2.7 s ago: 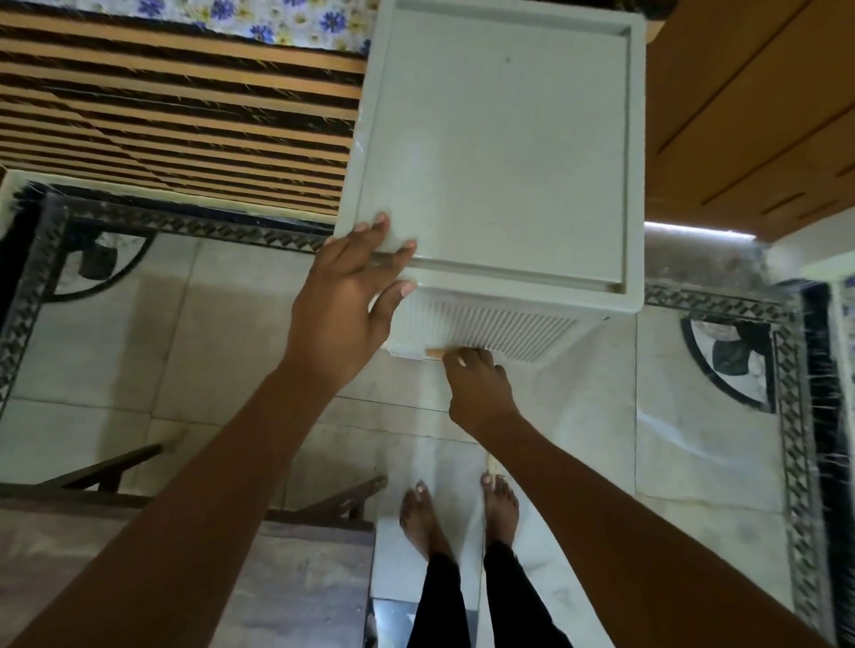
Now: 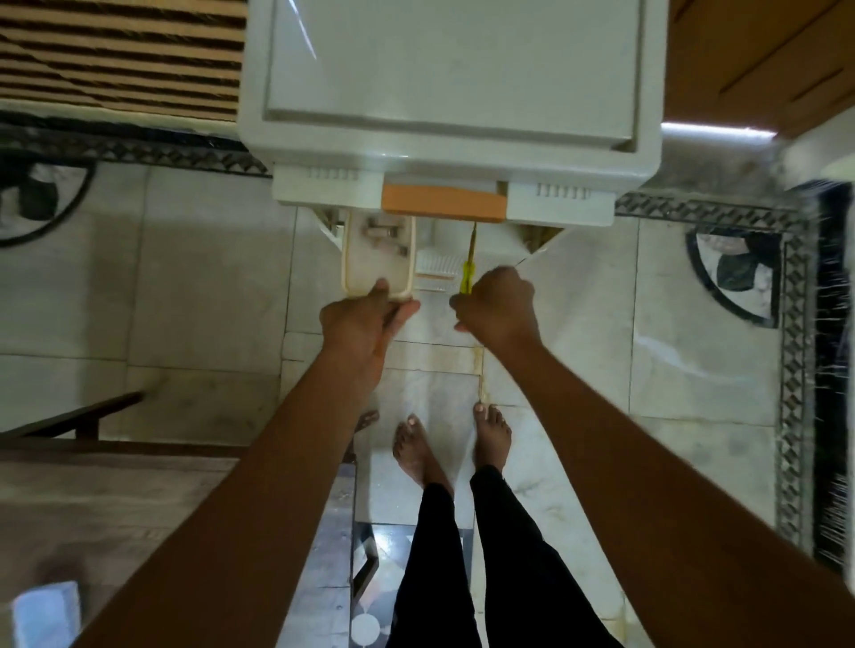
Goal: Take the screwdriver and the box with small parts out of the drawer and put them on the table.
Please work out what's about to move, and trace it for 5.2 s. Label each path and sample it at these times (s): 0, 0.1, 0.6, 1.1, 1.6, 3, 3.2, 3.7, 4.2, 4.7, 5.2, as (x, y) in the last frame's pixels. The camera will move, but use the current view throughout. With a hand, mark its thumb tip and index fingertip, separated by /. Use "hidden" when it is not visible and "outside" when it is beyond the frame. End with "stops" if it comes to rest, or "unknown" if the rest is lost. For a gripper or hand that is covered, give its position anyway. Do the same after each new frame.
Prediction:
white drawer with orange handle: (444, 204) (444, 204) (444, 204) (444, 204) (444, 204) (439, 240) (436, 234) (435, 228) stops
cream plastic box with batteries: (378, 254) (380, 271) (388, 288) outside outside outside outside outside outside outside (334, 89)
yellow screwdriver: (468, 269) (470, 291) (554, 240) outside outside (522, 18) (522, 18) (522, 18) (522, 18) outside (529, 192)
left hand: (391, 283)/(391, 298) (389, 313)/(395, 326) (391, 376)/(402, 371) (395, 33)/(396, 60) (356, 38)/(355, 83) (316, 203)/(204, 124) (339, 215)/(270, 207) (374, 195)/(345, 208) (298, 157)/(290, 136) outside (246, 135)/(253, 148)
right hand: (456, 296)/(465, 303) (461, 338)/(467, 345) (534, 327)/(540, 328) (516, 42)/(552, 35) (522, 36)/(569, 61) (457, 321)/(453, 267) (467, 275)/(504, 262) (455, 216)/(498, 234) (539, 190)/(542, 196) (518, 35)/(540, 19) (522, 225)/(519, 230)

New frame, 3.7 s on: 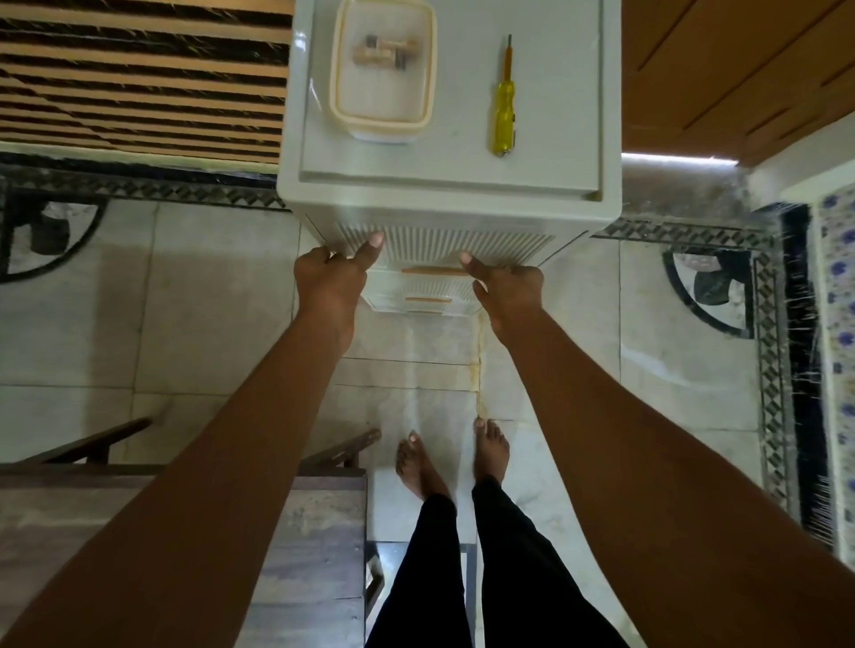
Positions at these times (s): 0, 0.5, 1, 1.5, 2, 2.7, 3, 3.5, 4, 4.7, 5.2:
cream plastic box with batteries: (383, 67) (383, 67) (389, 58) (368, 169) outside hidden hidden outside outside outside (169, 629)
yellow screwdriver: (505, 100) (505, 100) (511, 76) (517, 244) outside outside outside outside outside outside (252, 588)
left hand: (386, 236)/(359, 245) (333, 214)/(328, 198) (356, 70)/(357, 89) (311, 209)/(314, 218) outside unknown
right hand: (454, 250)/(491, 263) (524, 234)/(527, 239) (503, 114)/(519, 101) (513, 268)/(511, 272) outside outside outside outside outside outside (245, 609)/(253, 603)

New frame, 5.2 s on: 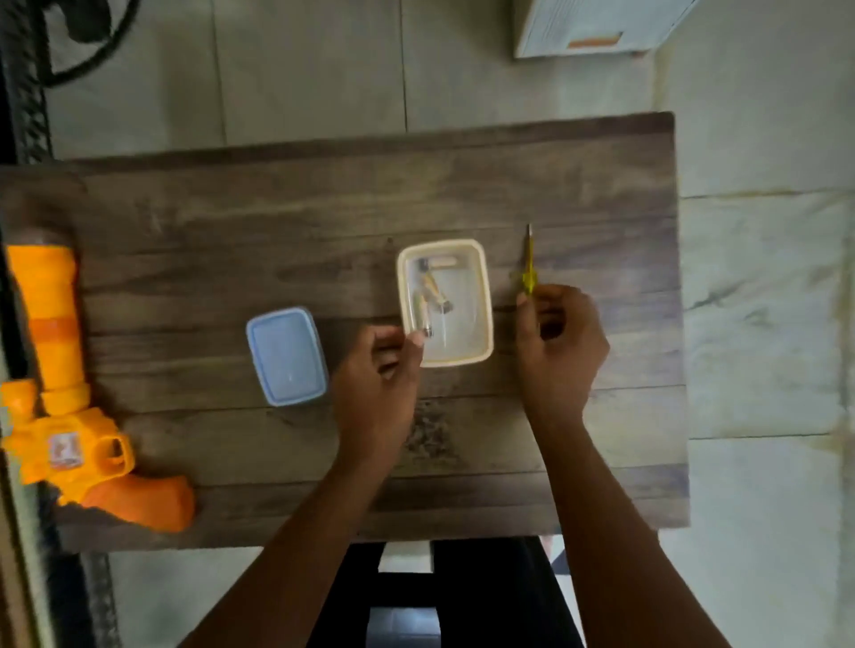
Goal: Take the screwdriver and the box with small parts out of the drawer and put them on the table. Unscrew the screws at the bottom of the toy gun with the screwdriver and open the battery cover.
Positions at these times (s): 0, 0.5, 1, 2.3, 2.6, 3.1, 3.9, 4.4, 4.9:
cream plastic box with batteries: (445, 303) (442, 322) (433, 366) (413, 368) stops
yellow screwdriver: (529, 273) (526, 296) (524, 321) (259, 468) (253, 490) (203, 525) (188, 525) (198, 505) (190, 527)
orange and yellow toy gun: (67, 430) (67, 430) (67, 430) (84, 369) (107, 367) (134, 358) (145, 367) (150, 375) (156, 360)
left hand: (417, 334)/(408, 336) (416, 348)/(412, 343) (420, 367)/(403, 351) (151, 464)/(136, 477) (172, 449)/(163, 426) (182, 440)/(190, 425) (199, 437)/(184, 441) (205, 438)/(184, 472) (206, 442)/(190, 432)
right hand: (529, 297)/(533, 295) (524, 314)/(534, 311) (524, 336)/(529, 332) (262, 452)/(260, 443) (260, 485)/(259, 460) (211, 511)/(209, 509) (183, 514)/(162, 500) (188, 500)/(172, 491) (180, 524)/(160, 522)

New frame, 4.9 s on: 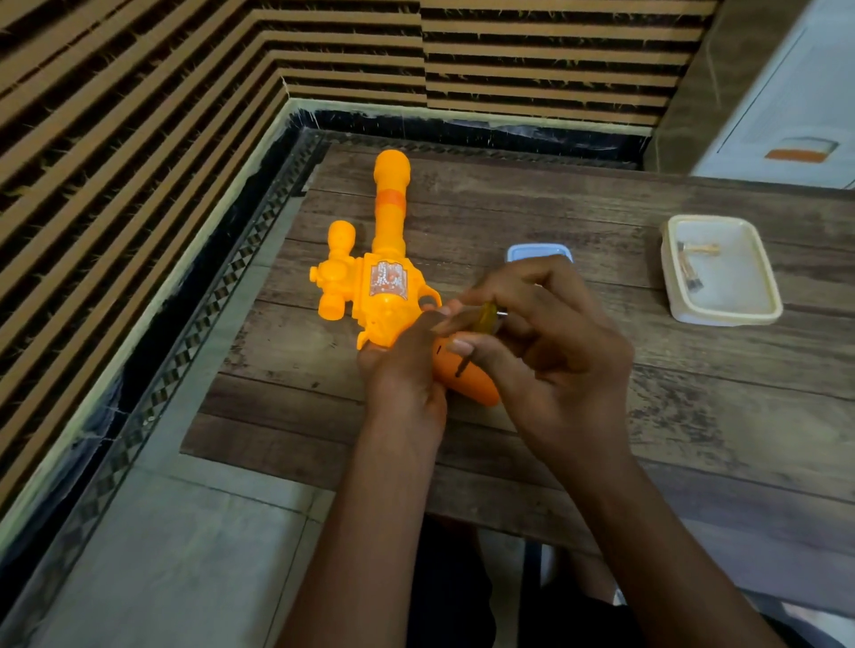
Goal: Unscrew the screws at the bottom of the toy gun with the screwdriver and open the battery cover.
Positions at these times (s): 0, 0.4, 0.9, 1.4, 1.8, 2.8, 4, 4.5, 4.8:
yellow screwdriver: (480, 331) (491, 317) (474, 331) (473, 326) (480, 326) (485, 287) (490, 302) (493, 296) (488, 294)
orange and yellow toy gun: (387, 278) (387, 277) (388, 278) (389, 278) (392, 277) (407, 258) stops
left hand: (456, 315)/(440, 304) (452, 322)/(440, 305) (461, 310)/(442, 298) (457, 305)/(440, 295) (459, 306)/(442, 292) (471, 290)/(452, 272) (465, 289)/(448, 272) (468, 287)/(452, 272) (456, 292)/(456, 276)
right hand: (461, 332)/(464, 300) (478, 314)/(475, 282) (476, 308)/(471, 277) (496, 311)/(473, 268) (494, 296)/(478, 267) (487, 257)/(489, 226) (489, 270)/(487, 237) (502, 261)/(491, 236) (501, 260)/(484, 237)

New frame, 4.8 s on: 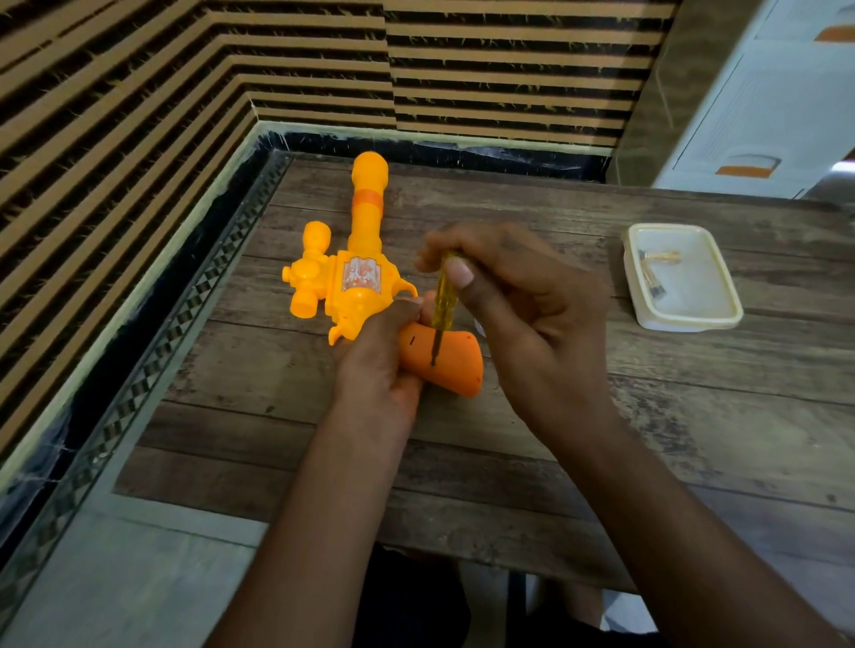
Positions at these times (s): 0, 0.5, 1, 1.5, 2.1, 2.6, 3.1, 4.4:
right hand: (457, 268)/(439, 245) (440, 277)/(440, 235) (442, 273)/(446, 236) (461, 269)/(462, 220) (450, 273)/(457, 223) (464, 271)/(459, 220) (446, 274)/(458, 223) (458, 279)/(459, 229)

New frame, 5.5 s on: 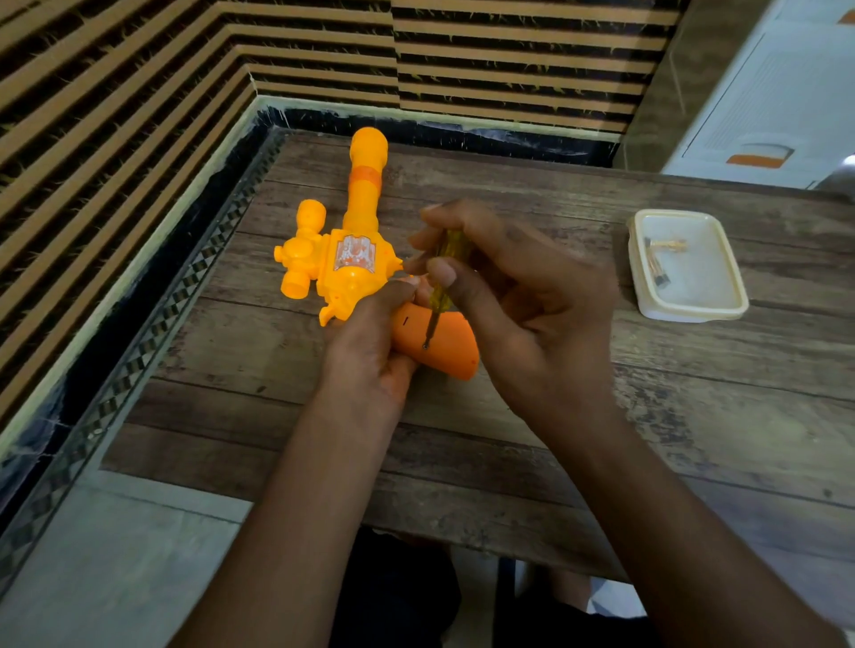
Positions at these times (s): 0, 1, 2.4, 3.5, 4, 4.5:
yellow screwdriver: (441, 287) (447, 289) (453, 290) (470, 291) (470, 284) (485, 253)
left hand: (426, 277)/(419, 269) (424, 283)/(415, 274) (431, 283)/(419, 268) (433, 290)/(412, 278) (431, 289)/(410, 280) (423, 289)/(406, 281)
right hand: (441, 266)/(442, 216) (443, 266)/(448, 218) (459, 261)/(471, 202) (488, 263)/(496, 207) (469, 257)/(484, 204) (497, 249)/(514, 191)

